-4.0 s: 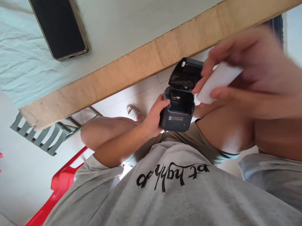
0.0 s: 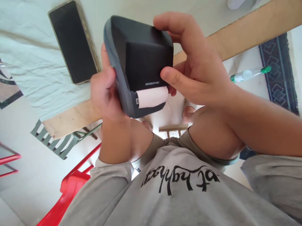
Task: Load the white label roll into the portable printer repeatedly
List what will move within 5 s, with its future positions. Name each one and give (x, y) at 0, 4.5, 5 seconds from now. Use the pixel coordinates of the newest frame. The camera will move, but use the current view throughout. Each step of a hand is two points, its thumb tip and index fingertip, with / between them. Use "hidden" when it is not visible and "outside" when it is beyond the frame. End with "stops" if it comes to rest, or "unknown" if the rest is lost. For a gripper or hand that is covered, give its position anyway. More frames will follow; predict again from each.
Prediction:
white label roll: (152, 97) (146, 52) (150, 80)
left hand: (99, 63)/(119, 47) (94, 64)/(121, 40) (154, 80)/(121, 23)
right hand: (158, 71)/(145, 24) (156, 44)/(153, 50) unknown

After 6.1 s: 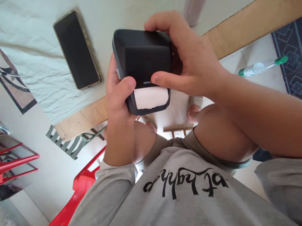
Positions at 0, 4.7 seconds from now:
white label roll: (151, 97) (149, 87)
left hand: (121, 70)/(131, 52) (139, 95)/(114, 41)

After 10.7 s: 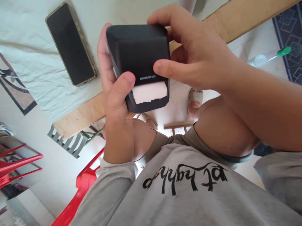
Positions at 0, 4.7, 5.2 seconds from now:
white label roll: (150, 92) hidden (145, 76)
left hand: (121, 70)/(109, 24) (110, 67)/(116, 35) (133, 93)/(115, 30)

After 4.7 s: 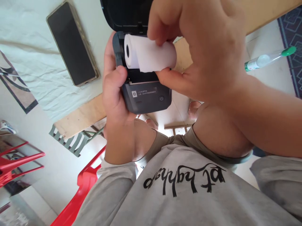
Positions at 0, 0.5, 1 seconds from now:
white label roll: hidden (147, 78) (155, 90)
left hand: (112, 68)/(117, 35) (135, 95)/(117, 30) (136, 89)/(118, 33)

